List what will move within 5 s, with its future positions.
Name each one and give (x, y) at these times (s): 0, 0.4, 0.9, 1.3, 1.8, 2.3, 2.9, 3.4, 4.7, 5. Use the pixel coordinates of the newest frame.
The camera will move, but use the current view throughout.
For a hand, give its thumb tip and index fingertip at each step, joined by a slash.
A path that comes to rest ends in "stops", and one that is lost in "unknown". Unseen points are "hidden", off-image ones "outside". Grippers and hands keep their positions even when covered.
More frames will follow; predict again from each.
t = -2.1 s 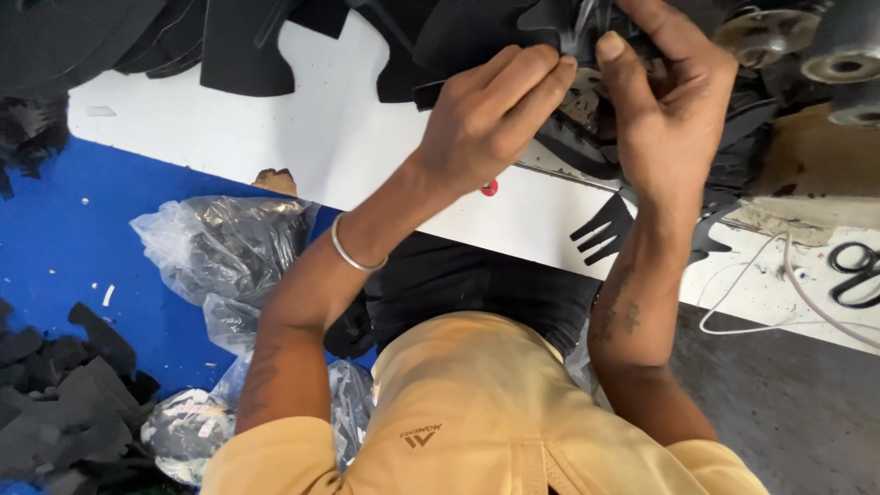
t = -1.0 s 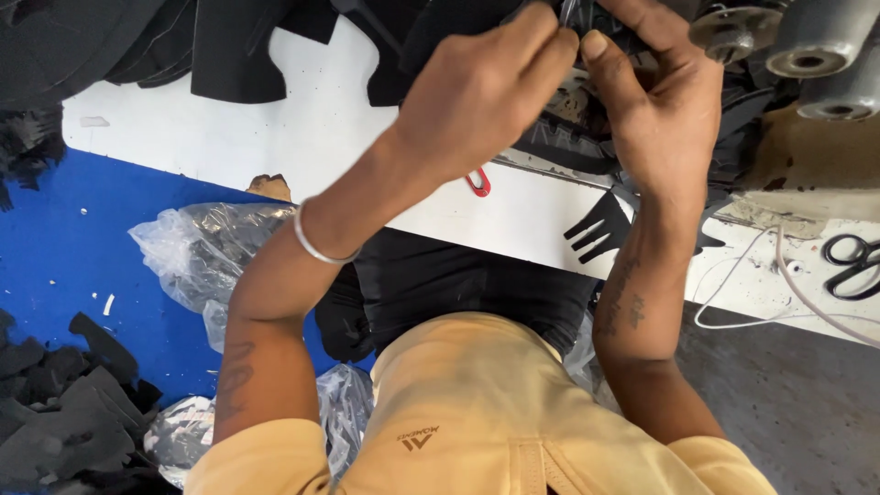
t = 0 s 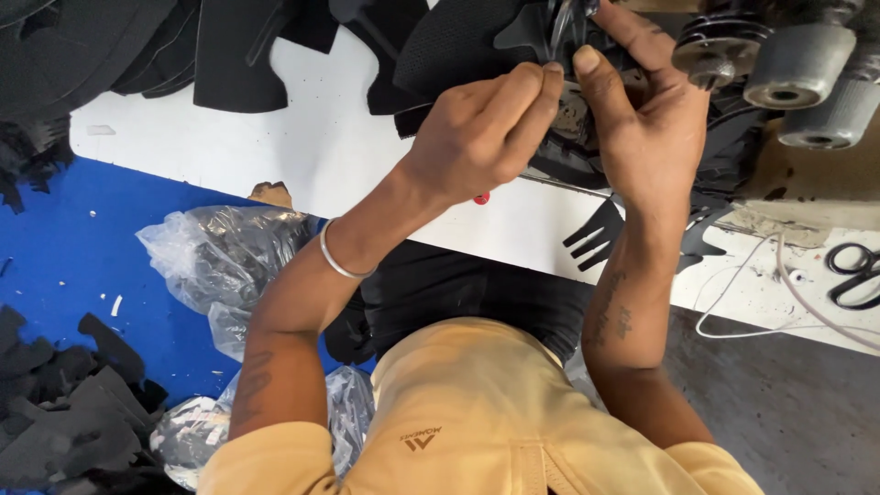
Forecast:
black shoe upper with grey overlay: (571, 89) (558, 83) (549, 80) (548, 84) (563, 101) (551, 112) (548, 111) (556, 107) stops
left hand: (537, 82)/(549, 64) (510, 101)/(551, 47) unknown
right hand: (584, 57)/(601, 15) (590, 42)/(594, 8) (563, 55)/(581, 0) (577, 139)/(615, 12) (615, 102)/(622, 21) (572, 72)/(621, 38) (563, 67)/(615, 28) (581, 68)/(623, 26) (606, 64)/(631, 27) (641, 100)/(661, 36)

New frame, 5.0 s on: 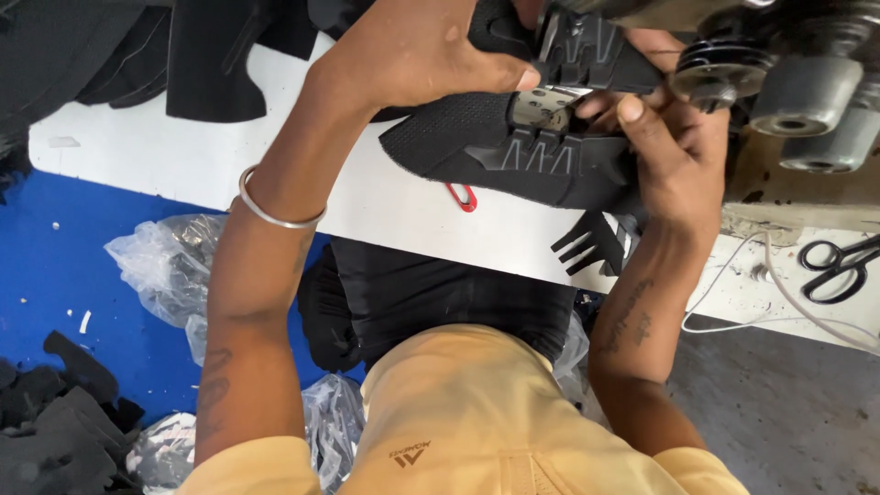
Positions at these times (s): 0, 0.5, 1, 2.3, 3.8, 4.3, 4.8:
black shoe upper with grey overlay: (539, 113) (535, 108) (537, 101) (556, 80) (562, 82) (587, 84) (583, 88)
left hand: (526, 81)/(517, 15) (533, 71)/(520, 25) (528, 47)/(498, 42) (507, 91)/(500, 60) (523, 60)/(525, 37) (537, 68)/(543, 43) (537, 67)/(542, 41)
right hand: (622, 101)/(640, 36) (617, 71)/(636, 44) (619, 65)/(640, 35) (656, 125)/(728, 85) unknown

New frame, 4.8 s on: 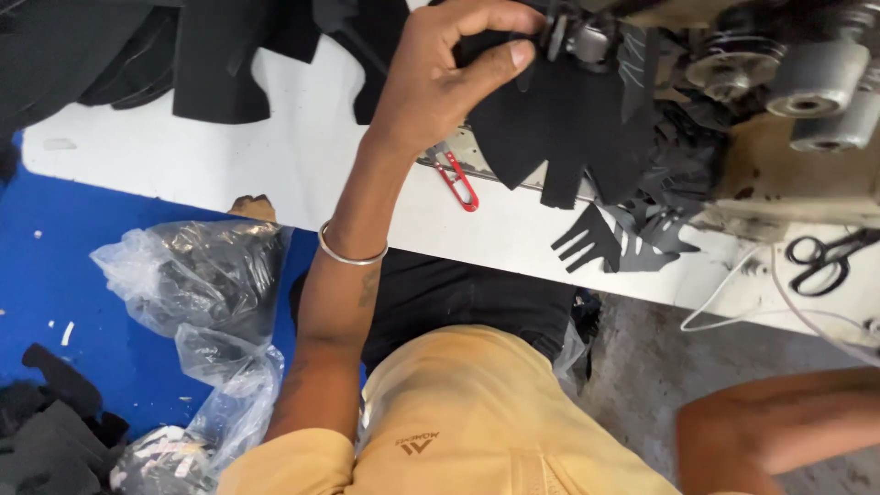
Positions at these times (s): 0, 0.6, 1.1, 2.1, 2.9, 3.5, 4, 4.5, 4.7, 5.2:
black shoe upper with grey overlay: (571, 66) (503, 60) (514, 56) (564, 75) (568, 73) (573, 66) (575, 64) (577, 61) (484, 23) (434, 80)
left hand: (527, 45)/(532, 21) (547, 101)/(538, 75) (549, 90)/(534, 68) (511, 73)/(503, 32) (517, 79)/(509, 39) (523, 79)/(508, 25) (516, 64)/(507, 5) (512, 63)/(514, 5) (520, 143)/(484, 55) (372, 158)/(418, 133)
right hand: (757, 468)/(794, 470) (711, 11)/outside (701, 59)/(669, 57) (582, 157)/(692, 87) (595, 164)/(683, 80) (609, 140)/(664, 75) (605, 143)/(671, 71) (607, 133)/(705, 60) (645, 121)/(745, 59) (517, 159)/(496, 139)

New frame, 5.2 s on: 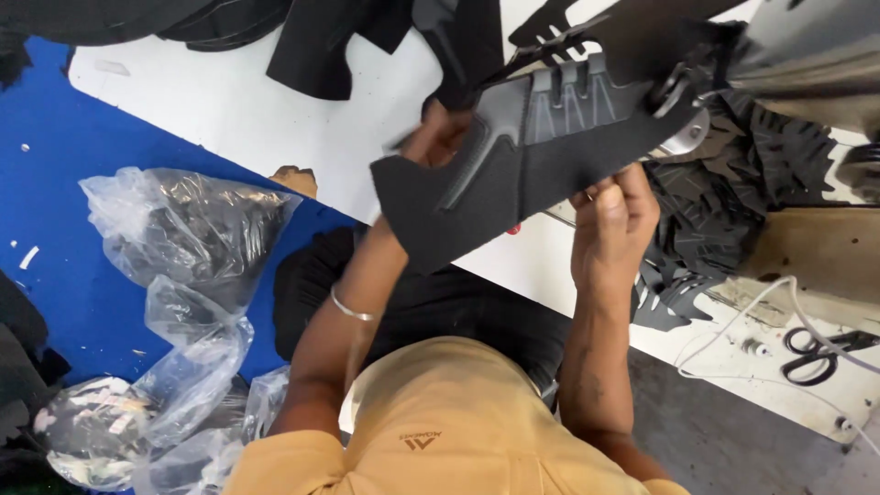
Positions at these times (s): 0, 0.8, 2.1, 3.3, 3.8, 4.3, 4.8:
black shoe upper with grey overlay: (564, 89) (578, 126) (553, 97) (558, 88) (555, 76) (578, 64) outside
left hand: (480, 144)/(522, 134) (557, 170)/(566, 164) (515, 150)/(527, 128) (485, 54)/(459, 14) (476, 40)/outside (500, 52)/(478, 18) outside
right hand: (618, 187)/(598, 162) (617, 193)/(630, 153) (526, 231)/(527, 219) (544, 226)/(548, 208) (544, 219)/(547, 204) (542, 222)/(548, 204) (525, 222)/(529, 202)

